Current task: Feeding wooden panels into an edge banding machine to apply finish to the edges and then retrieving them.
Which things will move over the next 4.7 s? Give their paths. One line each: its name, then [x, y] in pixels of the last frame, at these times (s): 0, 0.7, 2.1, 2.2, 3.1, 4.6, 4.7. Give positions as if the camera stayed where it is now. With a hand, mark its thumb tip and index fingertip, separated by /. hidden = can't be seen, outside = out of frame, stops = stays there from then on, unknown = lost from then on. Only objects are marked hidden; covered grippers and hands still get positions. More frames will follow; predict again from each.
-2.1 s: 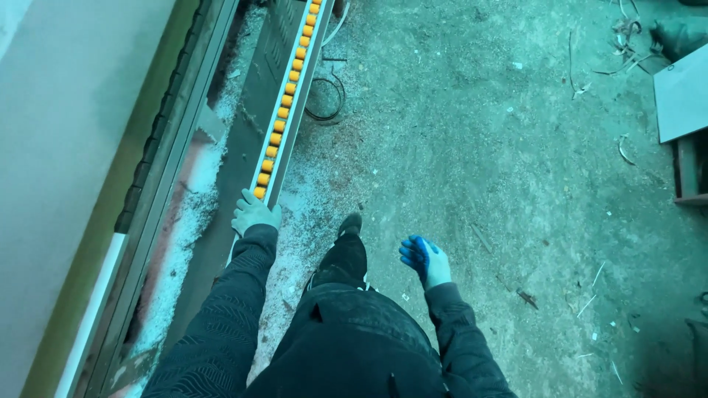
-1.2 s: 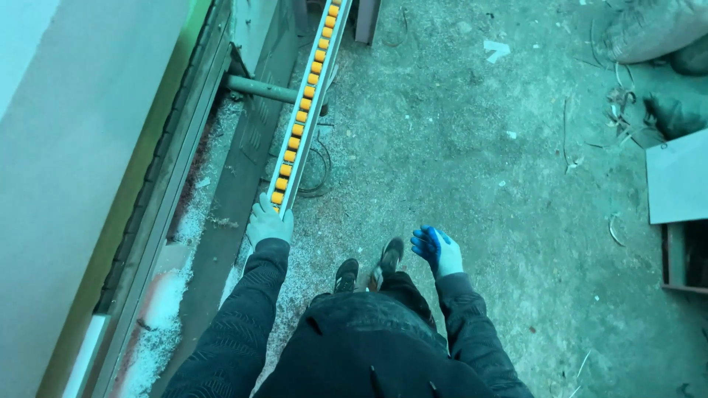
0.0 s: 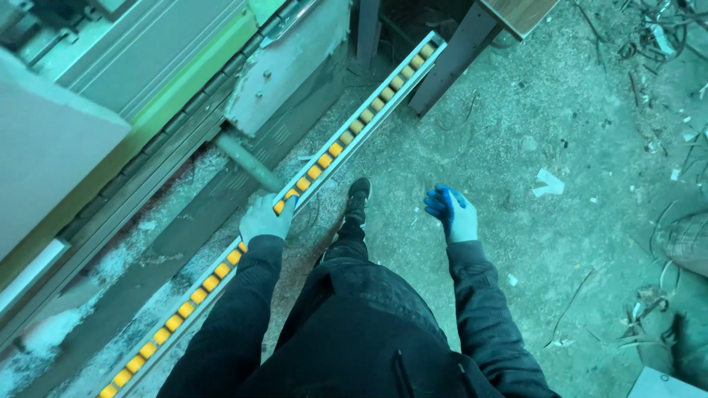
long white wooden panel: [31, 275] [31, 275] [31, 275] [31, 275] [31, 275] outside [448, 15]
left hand: [295, 201]/[276, 200] [294, 174]/[286, 189] [320, 113]/[318, 130] [318, 112]/[316, 128] [318, 108]/[317, 125] [425, 191]/[414, 195] [433, 190]/[419, 193]
right hand: [444, 189]/[437, 186] [433, 37]/[427, 35] outside outside outside [469, 22]/outside unknown

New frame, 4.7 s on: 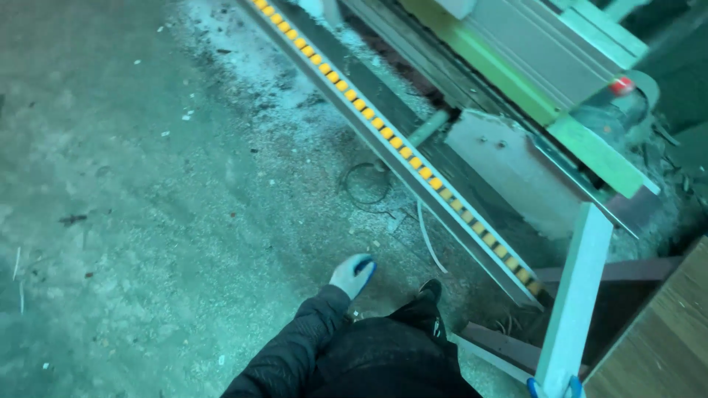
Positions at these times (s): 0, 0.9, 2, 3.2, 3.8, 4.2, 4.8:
long white wooden panel: [550, 298] outside outside outside outside outside outside
left hand: [374, 268]/[373, 259] outside outside outside outside outside outside

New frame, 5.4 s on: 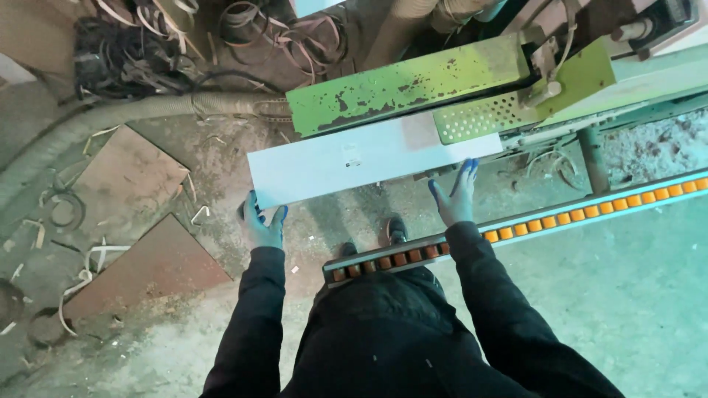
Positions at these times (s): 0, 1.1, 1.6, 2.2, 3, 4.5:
long white wooden panel: [374, 155] [426, 140] [481, 133] [534, 58] stops
left hand: [282, 207]/[249, 190] [330, 190]/[313, 179] [387, 175]/[368, 164] [423, 183]/[413, 185] [498, 245]/[519, 218] outside
right hand: [430, 181]/[471, 158] [468, 159]/[522, 137] [508, 158]/[551, 146] [473, 248]/[515, 220] [535, 245]/[539, 235] outside

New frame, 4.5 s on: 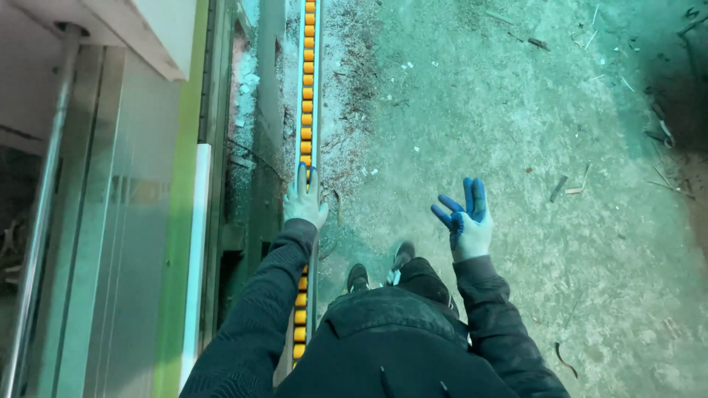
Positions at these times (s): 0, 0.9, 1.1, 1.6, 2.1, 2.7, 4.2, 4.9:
left hand: [327, 207]/[315, 172] [331, 38]/[323, 6] outside outside outside outside outside outside
right hand: [452, 220]/[479, 182] outside outside outside outside outside outside outside

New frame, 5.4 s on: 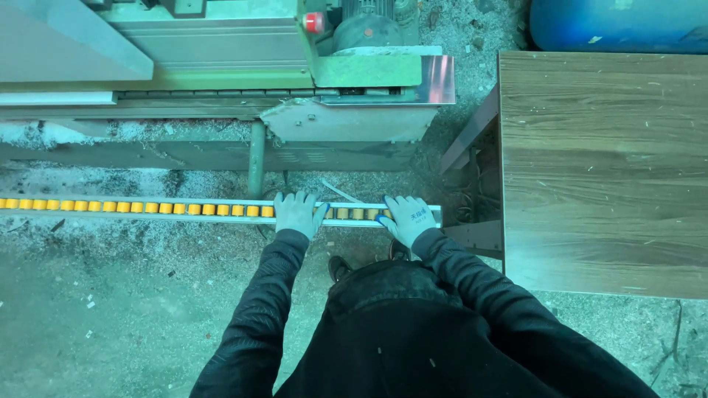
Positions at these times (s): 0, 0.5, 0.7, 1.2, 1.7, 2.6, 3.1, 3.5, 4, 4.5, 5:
long white wooden panel: [58, 98] [58, 98] [58, 98] [58, 98] [58, 98] [58, 98] [58, 98] [58, 98] [435, 74] [456, 105] [417, 206]
left hand: [328, 206]/[316, 196] [384, 209]/[373, 198] [379, 210]/[368, 198] [351, 191]/[339, 188] [344, 192]/[335, 179] [343, 191]/[331, 178] [342, 190]/[332, 188] [342, 189]/[332, 187] [343, 191]/[335, 191] [344, 192]/[334, 190] [307, 200]/[275, 188]
right hand: [382, 220]/[386, 197] [408, 214]/[410, 199] [409, 213]/[411, 194] [513, 176]/[533, 155] [511, 173]/[530, 155] [507, 172]/[524, 153] [505, 173]/[523, 153] [506, 173]/[524, 154] [456, 109]/[475, 48] [471, 137]/[477, 79] [439, 252]/[455, 195]

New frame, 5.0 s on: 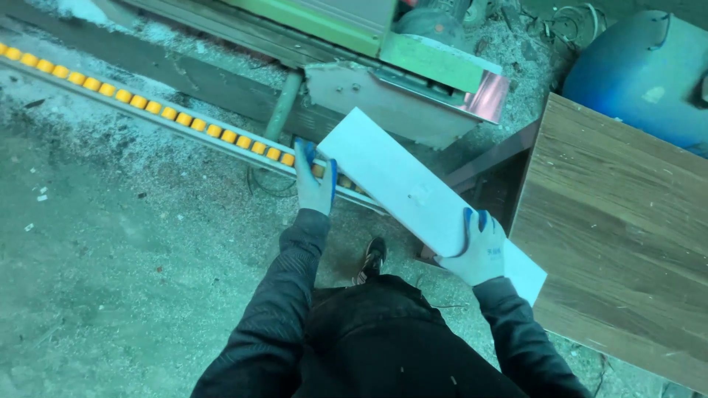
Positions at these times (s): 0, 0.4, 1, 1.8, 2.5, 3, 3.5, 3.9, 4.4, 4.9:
long white wooden panel: [429, 207] [135, 337] outside outside outside outside outside outside outside outside
left hand: [331, 163]/[304, 141] [84, 265]/[85, 236] outside outside outside outside outside outside outside outside
right hand: [435, 256]/[469, 208] [312, 293]/[309, 232] [93, 260]/[44, 207] outside outside outside outside outside outside outside

